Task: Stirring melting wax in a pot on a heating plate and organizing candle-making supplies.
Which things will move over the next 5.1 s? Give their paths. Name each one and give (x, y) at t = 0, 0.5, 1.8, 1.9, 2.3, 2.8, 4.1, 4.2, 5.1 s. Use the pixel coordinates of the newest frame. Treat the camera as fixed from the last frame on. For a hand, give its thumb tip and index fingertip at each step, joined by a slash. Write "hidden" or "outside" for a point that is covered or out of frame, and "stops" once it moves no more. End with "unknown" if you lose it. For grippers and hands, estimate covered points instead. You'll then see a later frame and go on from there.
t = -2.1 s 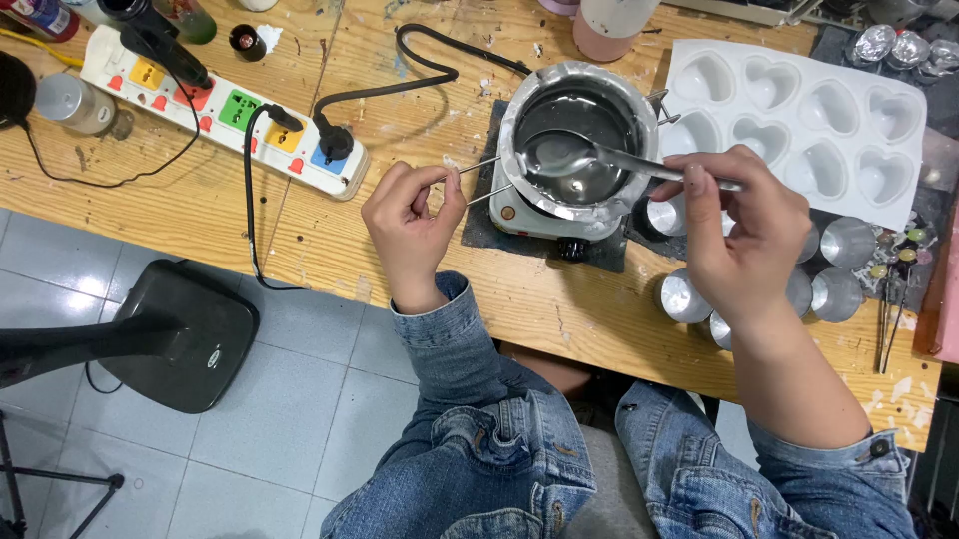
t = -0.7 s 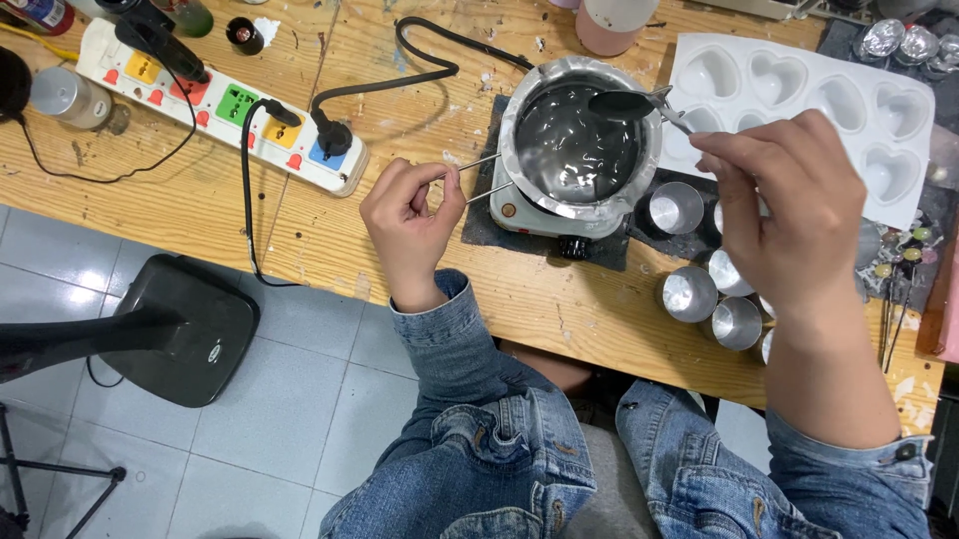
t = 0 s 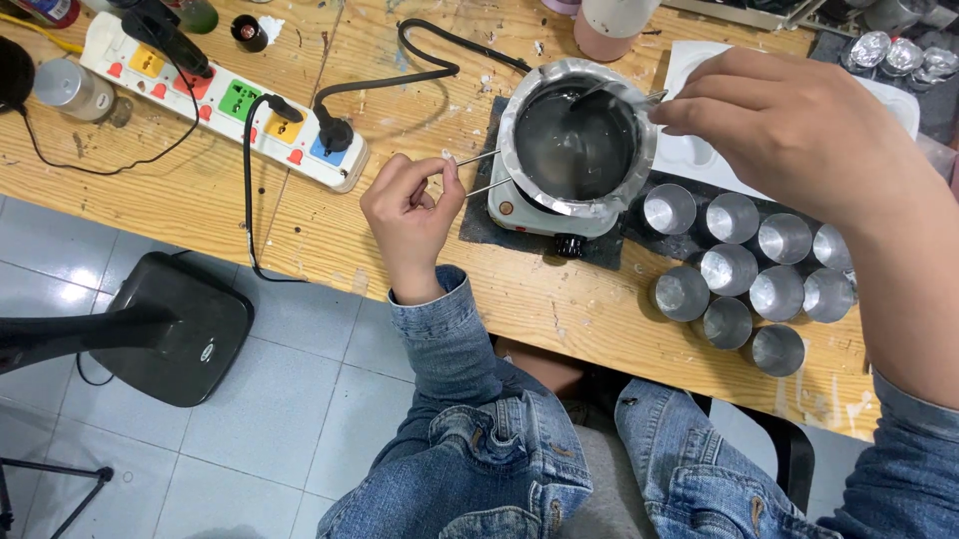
metal spoon: (629, 99) (638, 121) (547, 103) (548, 116) (617, 118) (651, 118) (707, 170) (717, 149) (697, 122)
right hand: (699, 126)/(665, 113) (688, 148)/(681, 131) (559, 82)/(566, 79) (572, 107)/(558, 94) (662, 130)/(646, 116) (686, 151)/(690, 136) (773, 116)/(774, 128) (782, 86)/(784, 110) (765, 49)/(763, 64)

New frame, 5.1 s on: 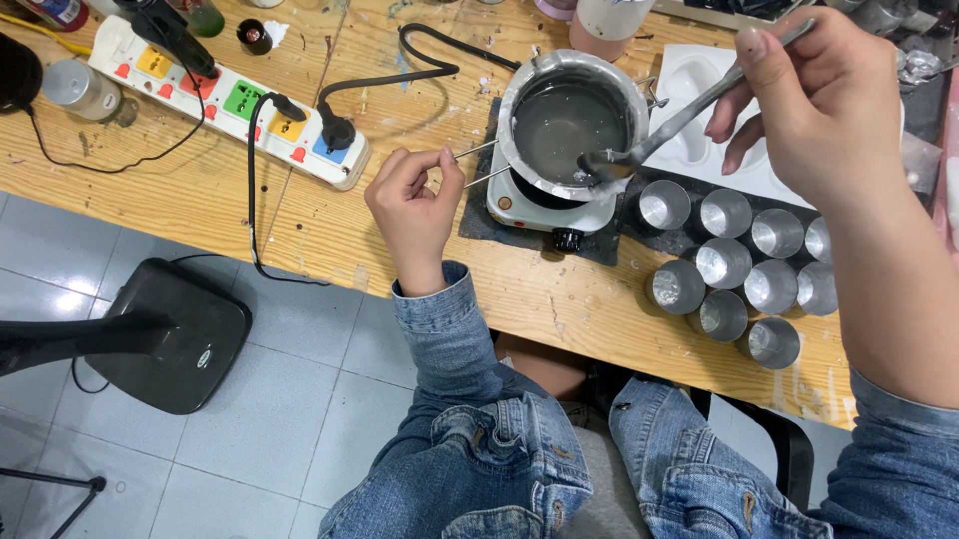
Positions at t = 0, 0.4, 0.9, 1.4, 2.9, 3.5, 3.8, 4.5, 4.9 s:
metal spoon: (688, 115) (623, 96) (551, 101) (603, 176) (598, 63) (641, 125) (651, 131) (633, 137) (649, 137)
left hand: (449, 151)/(444, 161) (449, 150)/(445, 160) (451, 155)/(445, 164) (449, 152)/(443, 162) (449, 155)/(445, 164) (445, 149)/(441, 164) (449, 165)/(442, 180) (531, 263)/(548, 248) (576, 241)/(608, 276)
right hand: (751, 44)/(750, 59) (653, 67)/(661, 60) (591, 121)/(572, 105) (679, 189)/(626, 183) (656, 67)/(637, 56) (687, 129)/(676, 116) (687, 125)/(681, 114) (681, 113)/(670, 119) (681, 121)/(676, 131)

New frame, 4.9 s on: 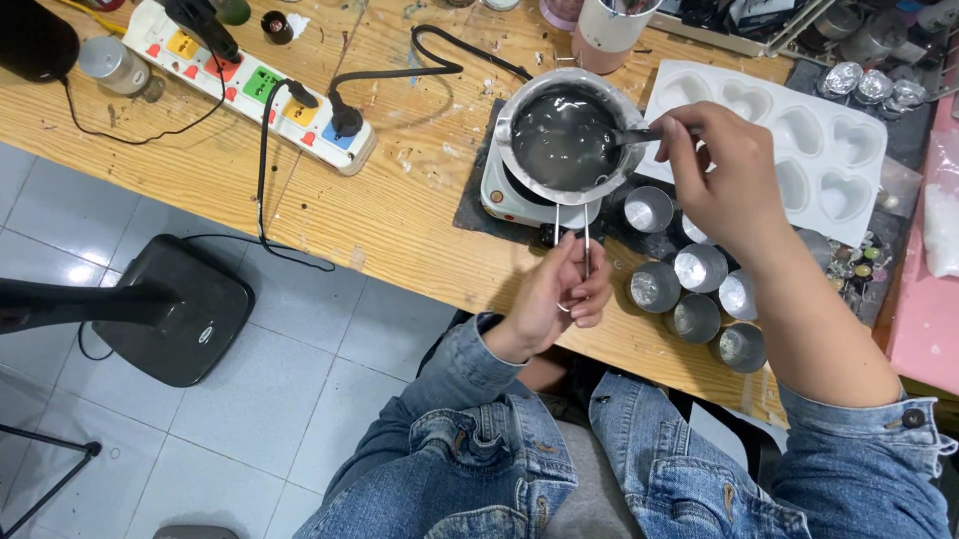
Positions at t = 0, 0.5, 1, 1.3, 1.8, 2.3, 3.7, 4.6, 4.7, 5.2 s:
metal spoon: (638, 136) (610, 158) (626, 132) (610, 181) (621, 133) (595, 163) (622, 113) (684, 93) (688, 96) (695, 108)
left hand: (565, 233)/(594, 269) (592, 233)/(616, 267) (597, 240)/(611, 272) (598, 241)/(613, 272) (600, 243)/(607, 271) (602, 241)/(608, 269) (600, 242)/(606, 269) (594, 235)/(600, 266) stops
right hand: (668, 123)/(664, 133) (672, 132)/(651, 142) (661, 156)/(653, 148) (633, 189)/(636, 179) (644, 149)/(653, 145) (625, 150)/(620, 159) (670, 148)/(651, 134) (764, 106)/(741, 111) (761, 106)/(745, 109) (761, 122)/(742, 131)

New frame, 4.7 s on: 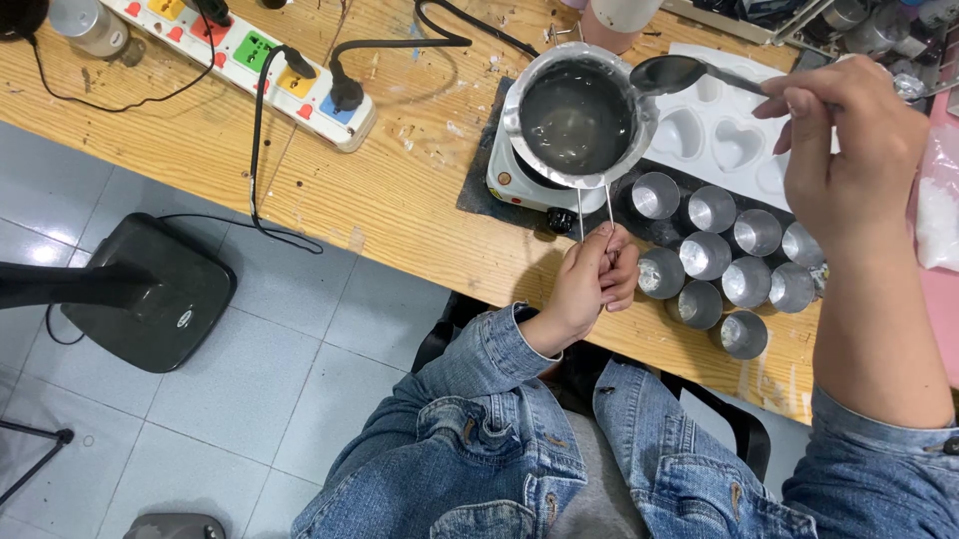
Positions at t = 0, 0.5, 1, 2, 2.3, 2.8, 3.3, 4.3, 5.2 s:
metal spoon: (719, 75) (723, 88) (656, 128) (723, 92) (728, 90) (701, 93) (692, 94) (721, 103) (650, 102)
left hand: (607, 223)/(612, 254) (607, 220)/(612, 252) (612, 223)/(618, 256) (613, 226)/(616, 251) (604, 227)/(607, 250) (602, 229)/(605, 253) (597, 227)/(598, 250) (591, 221)/(592, 248) (596, 225)/(600, 252)
right hand: (797, 87)/(780, 91) (794, 105)/(772, 114) (707, 105)/(694, 119) (793, 90)/(777, 102) (800, 89)/(780, 103) (757, 114)/(740, 118) (744, 129)/(727, 126) (787, 110)/(767, 119) (690, 138)/(675, 124)

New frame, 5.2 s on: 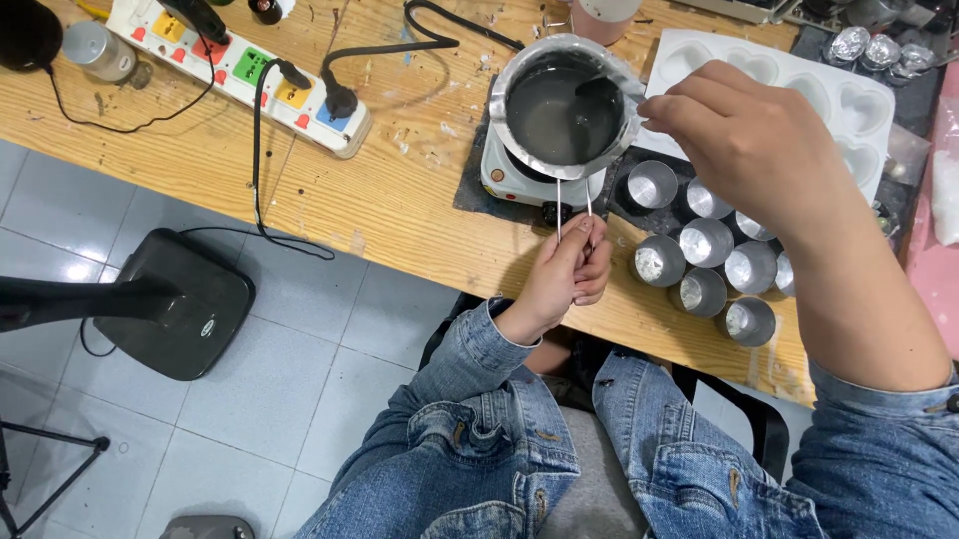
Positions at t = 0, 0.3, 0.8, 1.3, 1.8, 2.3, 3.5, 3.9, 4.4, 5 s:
metal melting pot with wire handle: (565, 108) (563, 109) (562, 108) (569, 110) (574, 113) (570, 111) (558, 109) (558, 109) (546, 100) (551, 102)
metal spoon: (626, 93) (609, 123) (619, 114) (626, 113) (655, 88) (613, 139) (579, 121) (616, 77) (574, 37) (609, 79)
left hand: (586, 219)/(591, 246) (590, 219)/(595, 247) (588, 219)/(594, 246) (590, 225)/(596, 250) (585, 225)/(596, 249) (578, 225)/(593, 238) (533, 220)/(551, 222) (462, 183)/(473, 173) (399, 82)/(404, 85) (419, 158)/(417, 161)
right hand: (669, 127)/(651, 114) (649, 137)/(654, 134) (642, 130)/(645, 125) (696, 87)/(674, 97) (699, 101)/(684, 98) (667, 122)/(650, 127) (610, 118)/(610, 112) (661, 80)/(663, 79) (605, 21)/(605, 21) (644, 83)/(652, 73)

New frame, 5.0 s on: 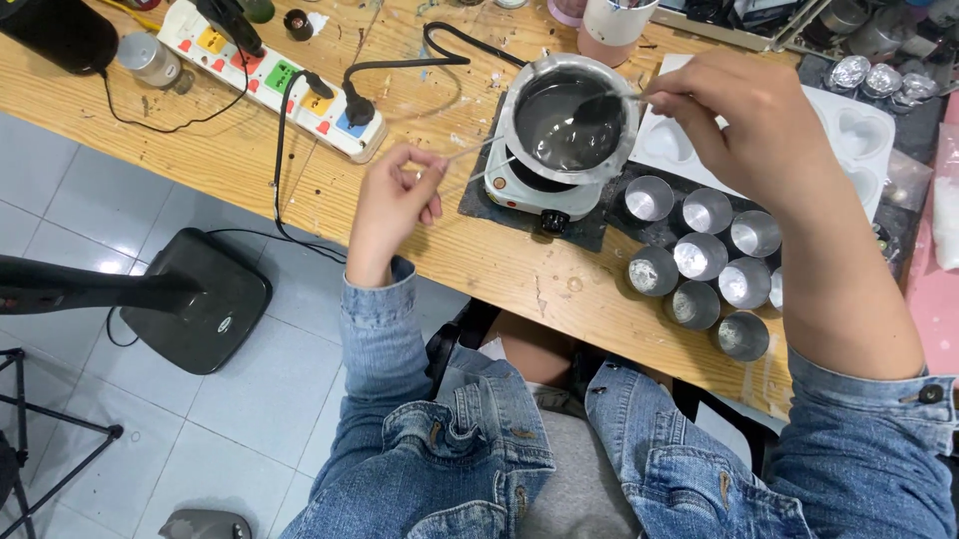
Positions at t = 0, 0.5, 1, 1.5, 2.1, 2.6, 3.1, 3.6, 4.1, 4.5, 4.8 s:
metal spoon: (623, 99) (618, 139) (643, 133) (609, 148) (613, 110) (616, 138) (629, 144) (638, 140) stops
left hand: (442, 167)/(440, 170) (521, 253)/(525, 229) (607, 270)/(619, 268) (585, 266)/(597, 267) (580, 269)/(596, 268) (582, 269)/(599, 270) (581, 270)/(599, 268) (579, 264)/(596, 262) (547, 231)/(585, 256) (534, 233)/(540, 225) (535, 247)/(536, 214)
right hand: (656, 104)/(664, 95) (674, 136)/(667, 141) (702, 146)/(689, 138) (642, 196)/(638, 177) (642, 168)/(633, 143) (650, 170)/(655, 174) (661, 137)/(677, 135) (673, 135)/(680, 121) (731, 235)/(725, 223) (579, 274)/(579, 238) (548, 270)/(563, 214)

